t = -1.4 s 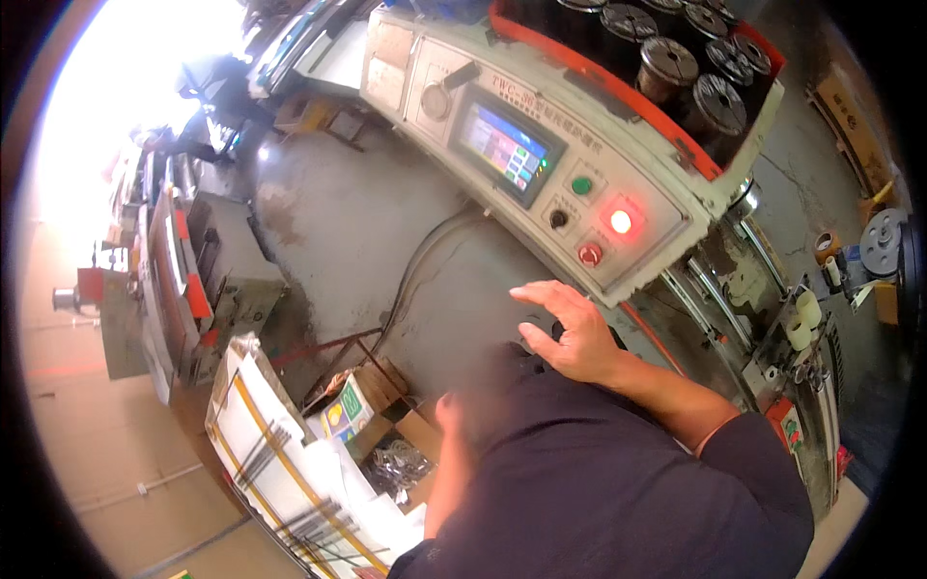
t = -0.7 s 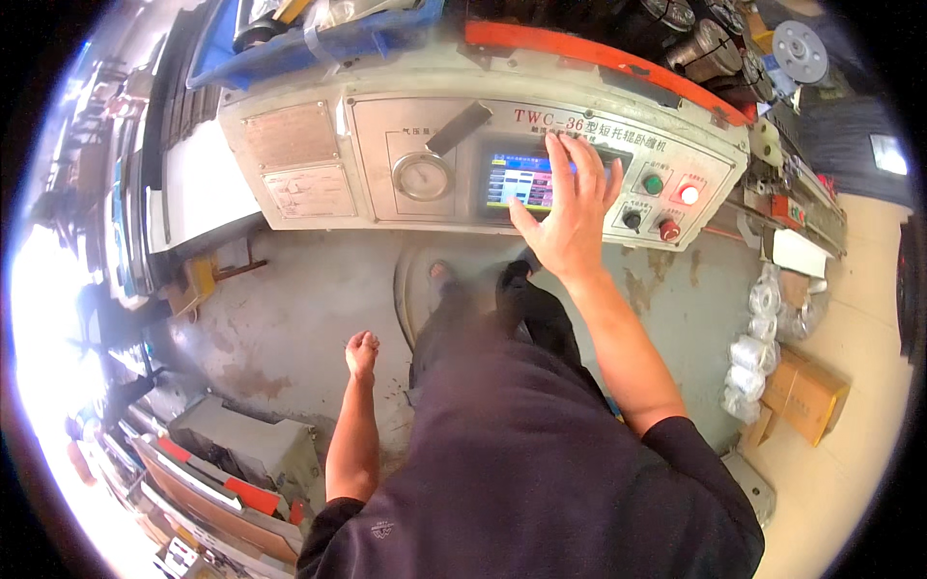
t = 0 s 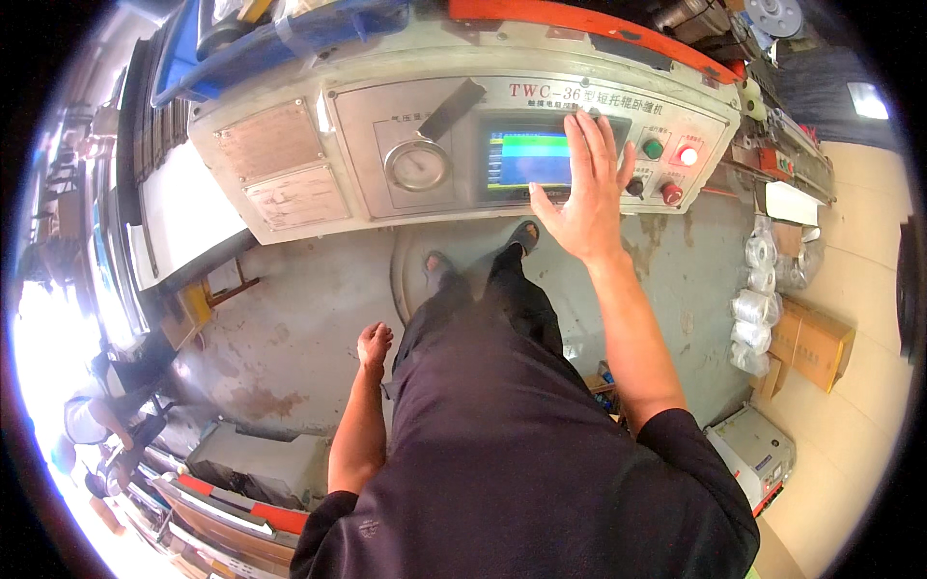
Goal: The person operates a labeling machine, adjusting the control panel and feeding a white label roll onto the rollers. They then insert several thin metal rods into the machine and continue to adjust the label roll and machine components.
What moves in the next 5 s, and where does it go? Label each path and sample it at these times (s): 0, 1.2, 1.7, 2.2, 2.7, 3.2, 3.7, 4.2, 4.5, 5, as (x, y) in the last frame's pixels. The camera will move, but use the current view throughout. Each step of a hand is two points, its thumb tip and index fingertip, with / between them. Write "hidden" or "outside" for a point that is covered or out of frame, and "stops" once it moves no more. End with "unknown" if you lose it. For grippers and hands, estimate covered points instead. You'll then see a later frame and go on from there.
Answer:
left hand: (384, 324)/(385, 323) (393, 323)/(397, 325) (395, 327)/(397, 327) (395, 325)/(398, 327) (394, 328)/(395, 328) (395, 325)/(396, 325) (425, 310)/(425, 323) (671, 205)/(666, 196) (764, 142)/(759, 136) (694, 51)/(683, 42)
right hand: (541, 184)/(571, 120) (564, 174)/(601, 117) (525, 154)/(561, 104) (521, 159)/(561, 108) (519, 177)/(560, 114) (587, 183)/(621, 122) (585, 206)/(625, 145) (730, 271)/(741, 247) (756, 264)/(764, 250) (758, 237)/(760, 226)

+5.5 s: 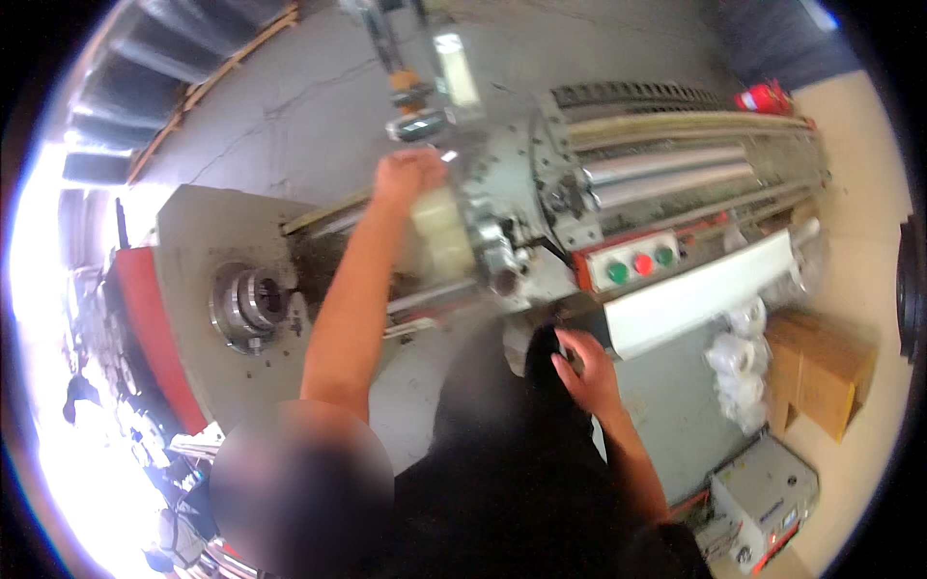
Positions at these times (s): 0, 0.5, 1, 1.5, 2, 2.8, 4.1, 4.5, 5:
clear plastic film strip: (440, 156) (439, 160) (445, 160) (440, 151) (442, 147) (455, 160) (478, 168) (482, 173) (493, 193)
left hand: (431, 156)/(437, 159) (422, 155)/(425, 158) (435, 154)/(435, 164) (436, 160)/(442, 165) (427, 149)/(418, 109) (434, 152)/(423, 109) (443, 129)/(444, 100) (438, 128)/(442, 100) (451, 129)/(452, 101)
right hand: (559, 359)/(562, 334) (606, 300)/(622, 268) (598, 302)/(617, 267) (441, 144)/(440, 148) (430, 148)/(433, 156) (448, 175)/(451, 182) (481, 201)/(474, 205) (488, 213)/(477, 214) (509, 233)/(499, 233)

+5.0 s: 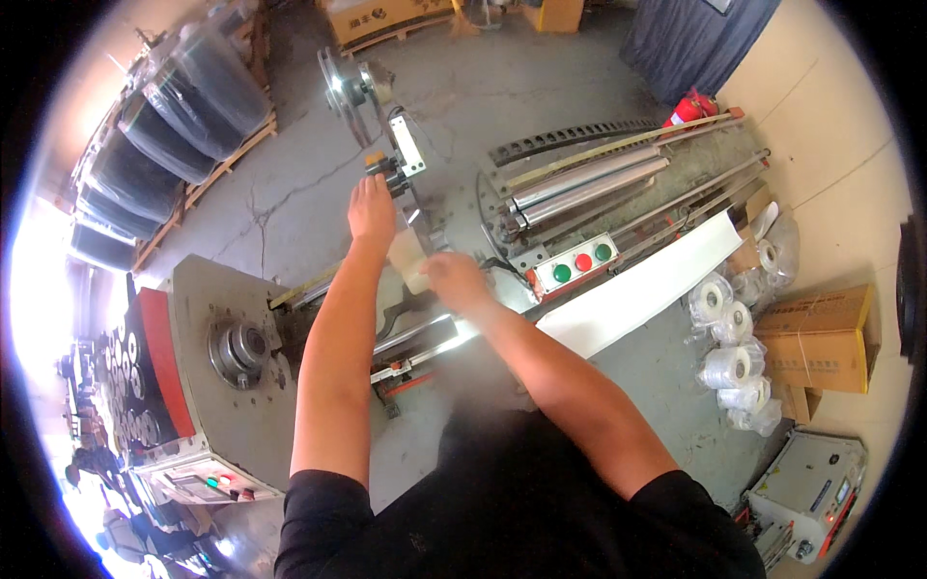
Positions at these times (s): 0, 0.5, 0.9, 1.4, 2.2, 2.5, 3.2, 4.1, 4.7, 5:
clear plastic film strip: (417, 243) (419, 251) (425, 263) (435, 289) (416, 256) (409, 215) (401, 221) (338, 254) (332, 260) (330, 258)
left hand: (383, 201)/(381, 181) (380, 200)/(378, 178) (381, 201)/(380, 180) (419, 243)/(429, 246) (439, 295)/(445, 297) (411, 224)/(417, 230) (388, 219)/(397, 226) (326, 250)/(330, 263) (322, 268)/(328, 268) (324, 268)/(327, 269)
right hand: (428, 268)/(424, 272) (434, 288)/(430, 293) (440, 309)/(435, 314) (447, 323)/(443, 323) (338, 110)/(316, 89) (320, 67)/(316, 63) (669, 155)/(669, 158) (642, 177)/(640, 177) (450, 355)/(454, 316) (336, 265)/(343, 259)

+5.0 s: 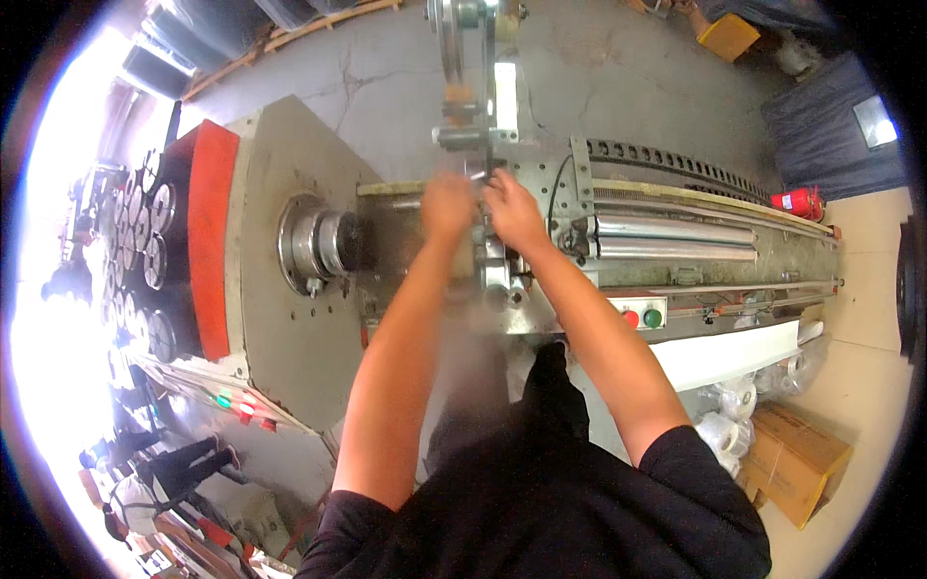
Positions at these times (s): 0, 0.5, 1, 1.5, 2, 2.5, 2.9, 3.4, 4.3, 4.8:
clear plastic film strip: (477, 177) (484, 162) (497, 163) (500, 176) (498, 188) (505, 186) (507, 190) (511, 196) (512, 204) (519, 241)
left hand: (462, 184)/(461, 185) (473, 161)/(468, 127) (487, 160)/(478, 124) (486, 161)/(478, 125) (486, 161)/(485, 124) (491, 151)/(493, 126) (498, 154)/(497, 125) (504, 154)/(503, 125) (496, 156)/(503, 124) (509, 199)/(513, 205)
right hand: (489, 191)/(492, 185) (461, 168)/(463, 170) (482, 167)/(482, 174) (476, 187)/(483, 192) (486, 194)/(485, 197) (497, 200)/(495, 206) (502, 212)/(497, 212) (513, 221)/(506, 224) (515, 239)/(511, 237) (520, 263)/(511, 259)

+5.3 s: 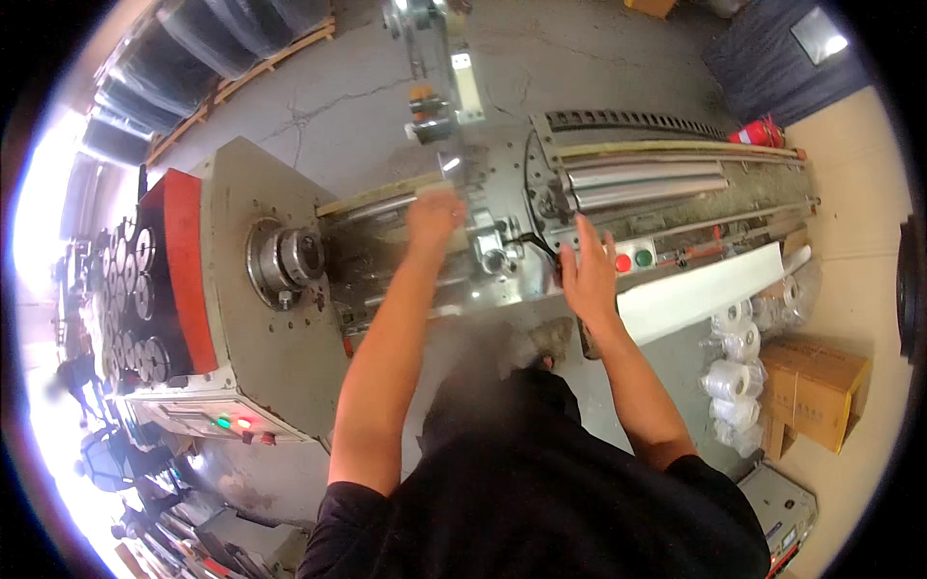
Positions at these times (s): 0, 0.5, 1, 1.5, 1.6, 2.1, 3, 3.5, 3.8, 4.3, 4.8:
clear plastic film strip: (456, 195) (443, 160) (455, 157) (459, 160) (464, 161) (469, 163) (479, 165) (489, 165) (491, 165) (497, 166) (501, 168)
left hand: (449, 195)/(453, 195) (433, 184)/(419, 161) (449, 151)/(433, 115) (449, 149)/(440, 112) (448, 147)/(442, 111) (454, 140)/(448, 113) (461, 155)/(455, 106) (467, 143)/(464, 106) (472, 137)/(470, 107) (476, 133)/(475, 106) (482, 127)/(479, 105)
right hand: (563, 245)/(573, 217) (440, 157)/(444, 164) (443, 167)/(446, 172) (447, 168)/(451, 171) (452, 169)/(453, 173) (464, 175)/(461, 181) (479, 175)/(473, 181) (488, 177)/(480, 182) (492, 177)/(484, 183) (500, 185)/(491, 186) (508, 189)/(498, 189)

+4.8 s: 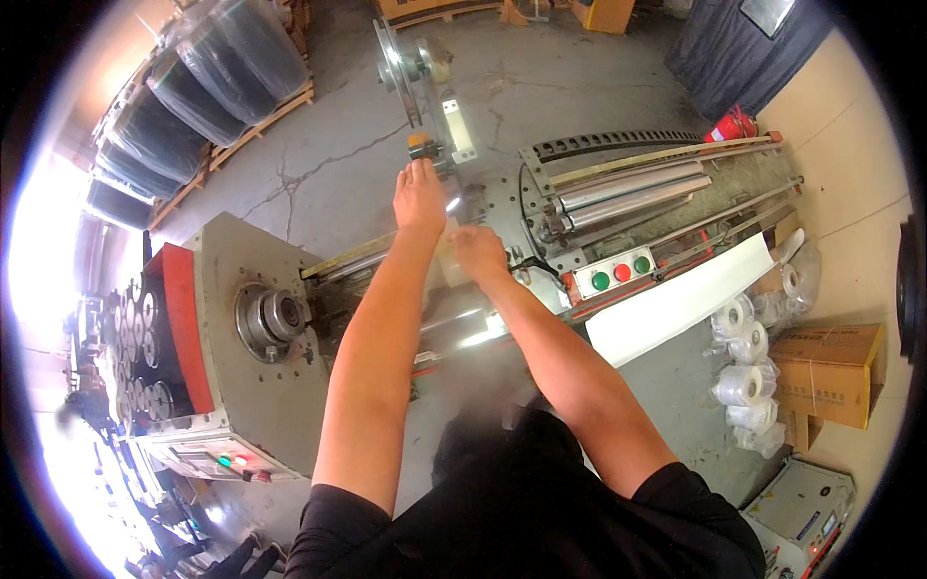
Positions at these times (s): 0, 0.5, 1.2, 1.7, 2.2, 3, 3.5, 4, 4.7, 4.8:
clear plastic film strip: (452, 217) (458, 215) (465, 216) (468, 250) (474, 228) (452, 202) (463, 193) (467, 196) (477, 194) (479, 195)
left hand: (430, 182)/(425, 160) (434, 187)/(433, 159) (439, 191)/(436, 155) (462, 219)/(465, 221) (471, 233)/(476, 232) (444, 202)/(427, 169) (458, 189)/(440, 156) (458, 192)/(444, 157) (460, 188)/(450, 155) (463, 188)/(452, 153)
right hand: (458, 236)/(452, 237) (463, 235)/(460, 236) (467, 244)/(462, 243) (479, 266)/(469, 271) (601, 296)/(603, 270) (450, 201)/(450, 206) (451, 206)/(457, 209) (458, 208)/(463, 211) (465, 205)/(468, 212) (467, 204)/(469, 210)

